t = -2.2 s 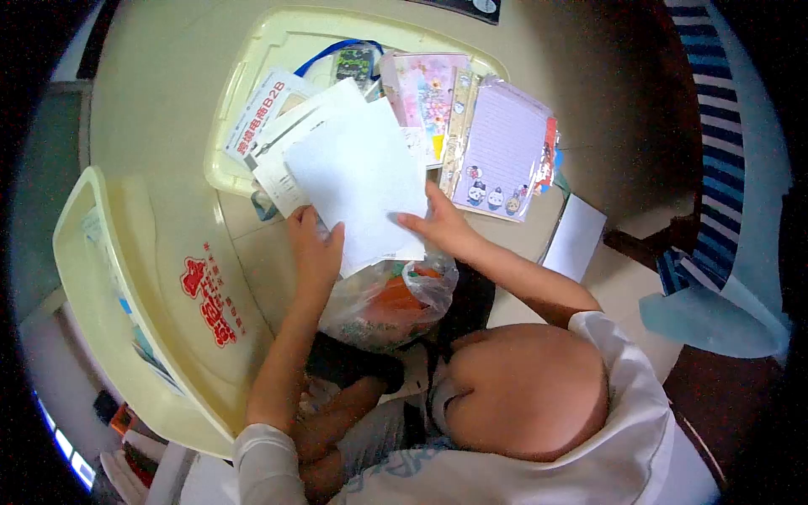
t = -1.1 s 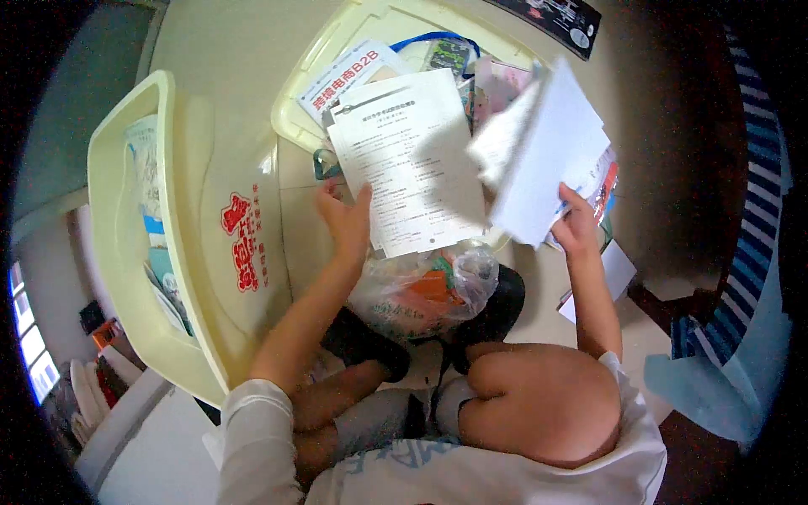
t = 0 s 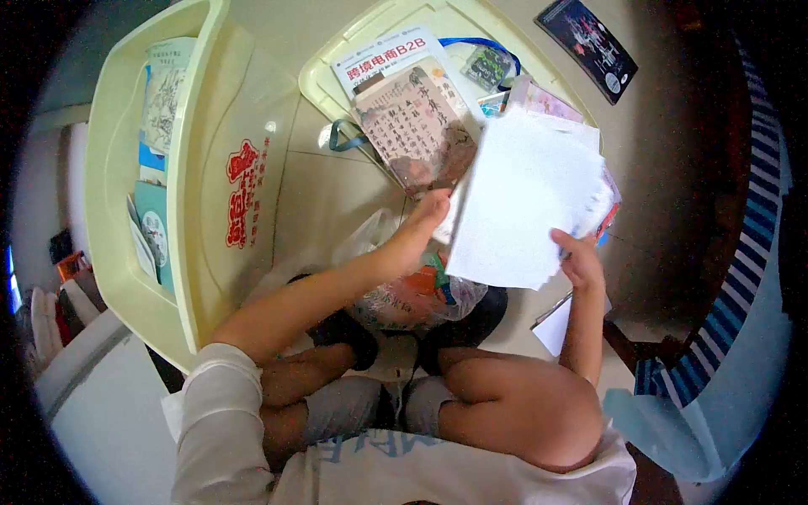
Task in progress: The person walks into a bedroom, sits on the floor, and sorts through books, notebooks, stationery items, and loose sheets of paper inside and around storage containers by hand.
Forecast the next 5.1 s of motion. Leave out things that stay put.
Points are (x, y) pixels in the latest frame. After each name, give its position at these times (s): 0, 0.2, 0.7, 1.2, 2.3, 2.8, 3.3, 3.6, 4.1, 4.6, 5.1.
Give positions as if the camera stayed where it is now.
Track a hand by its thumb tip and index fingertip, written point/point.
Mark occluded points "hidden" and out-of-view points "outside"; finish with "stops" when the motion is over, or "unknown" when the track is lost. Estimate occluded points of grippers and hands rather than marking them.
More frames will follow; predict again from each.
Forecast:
stack of white paper sheets: (524, 202) (492, 204) (495, 203) (471, 240) (483, 221) (507, 213) (505, 243) (431, 319) (441, 349) (519, 334) (676, 289)
printed exam papers: (537, 170) (559, 196) stops
clear plastic bag with small boxes: (410, 288) (410, 288) (410, 288) (410, 288) (410, 288) (410, 288) (416, 280) (414, 277) (409, 273) (466, 245) (555, 216)
left hand: (443, 198)/(458, 196) (462, 206)/(455, 185) (448, 209)/(455, 179) (424, 170)/(450, 178) (441, 246)/(432, 219) (439, 257)/(416, 249) (398, 266)/(415, 238) (387, 260)/(384, 247) (374, 233)/(369, 222) (425, 244)/(428, 204) (485, 199)/(480, 147)
right hand: (551, 234)/(559, 207) (520, 224)/(529, 196) (529, 224)/(535, 196) (525, 264)/(523, 256) (498, 216)/(486, 200) (511, 205)/(494, 189) (493, 254)/(491, 242) (454, 319)/(443, 308) (465, 357)/(460, 341) (544, 333)/(539, 319) (656, 263)/(667, 246)

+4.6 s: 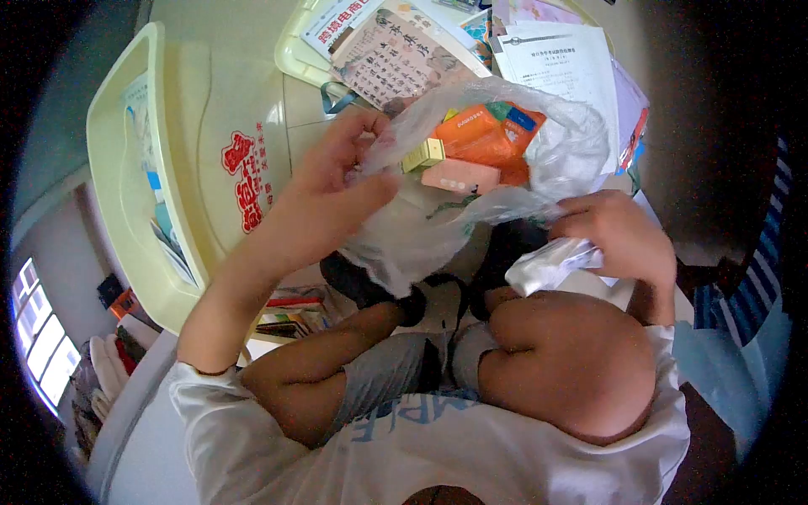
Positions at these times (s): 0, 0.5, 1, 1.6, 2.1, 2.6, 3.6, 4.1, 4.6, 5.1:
stack of white paper sheets: (550, 265) (724, 198) (670, 137) (398, 219) (381, 235) (274, 262) (91, 99) (180, 124) (194, 140) (207, 147)
clear plastic bag with small boxes: (467, 170) (477, 73) (102, 164) stops
illustrated booklet in plastic wrap: (141, 129) (141, 129) (141, 129) (141, 129) (151, 155) (136, 176) (170, 236) (128, 212) (116, 214) (177, 193)
pale green certificate with red seals: (136, 91) (136, 91) (136, 91) (136, 91) (136, 91) (146, 128) (139, 150) stops
left hand: (401, 176)/(399, 134) (418, 100)/(411, 49) (244, 258)/(243, 234) (190, 227)/(179, 209) (149, 190)/(152, 170) (127, 197)/(124, 196) (151, 282)/(141, 291) (119, 247)/(104, 241) (105, 247)/(92, 240) (144, 267)/(117, 252)
right hand: (580, 262)/(572, 244) (697, 165)/(704, 143) (648, 141)/(660, 100) (414, 226)/(412, 204) (380, 261)/(380, 206) (250, 239)/(252, 181) unknown

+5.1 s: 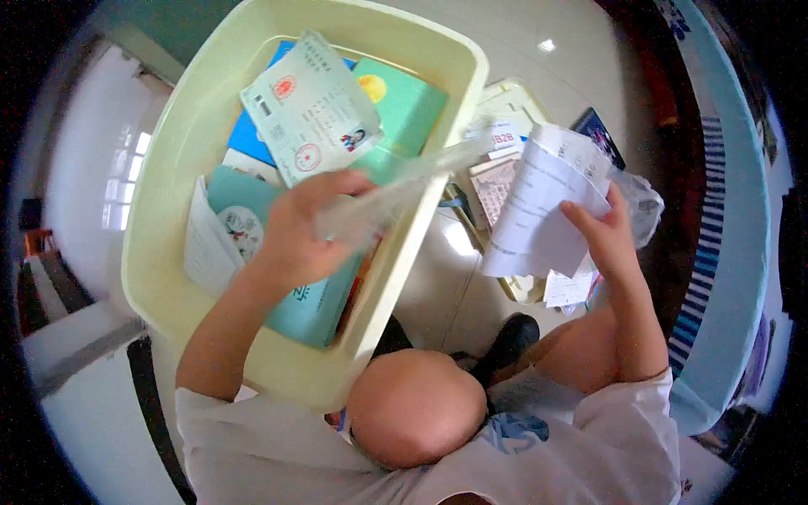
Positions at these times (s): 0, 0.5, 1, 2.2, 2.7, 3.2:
stack of white paper sheets: (547, 205) (542, 218) (540, 237) (512, 249) (478, 280) (454, 293)
illustrated booklet in plastic wrap: (404, 187) (416, 142) (318, 171) stops
folded white paper: (210, 244) (210, 244) (227, 246) (446, 287) hidden hidden
left hand: (359, 226)/(361, 179) (338, 185)/(310, 118) (212, 173)/(191, 174) (454, 291)/(468, 258) (210, 219)/(195, 206) (221, 244)/(203, 222)
right hand: (563, 206)/(576, 176) (560, 217)/(571, 183) (558, 228)/(565, 195) (529, 248)/(526, 220) (477, 274)/(467, 255) (456, 304)/(441, 286)

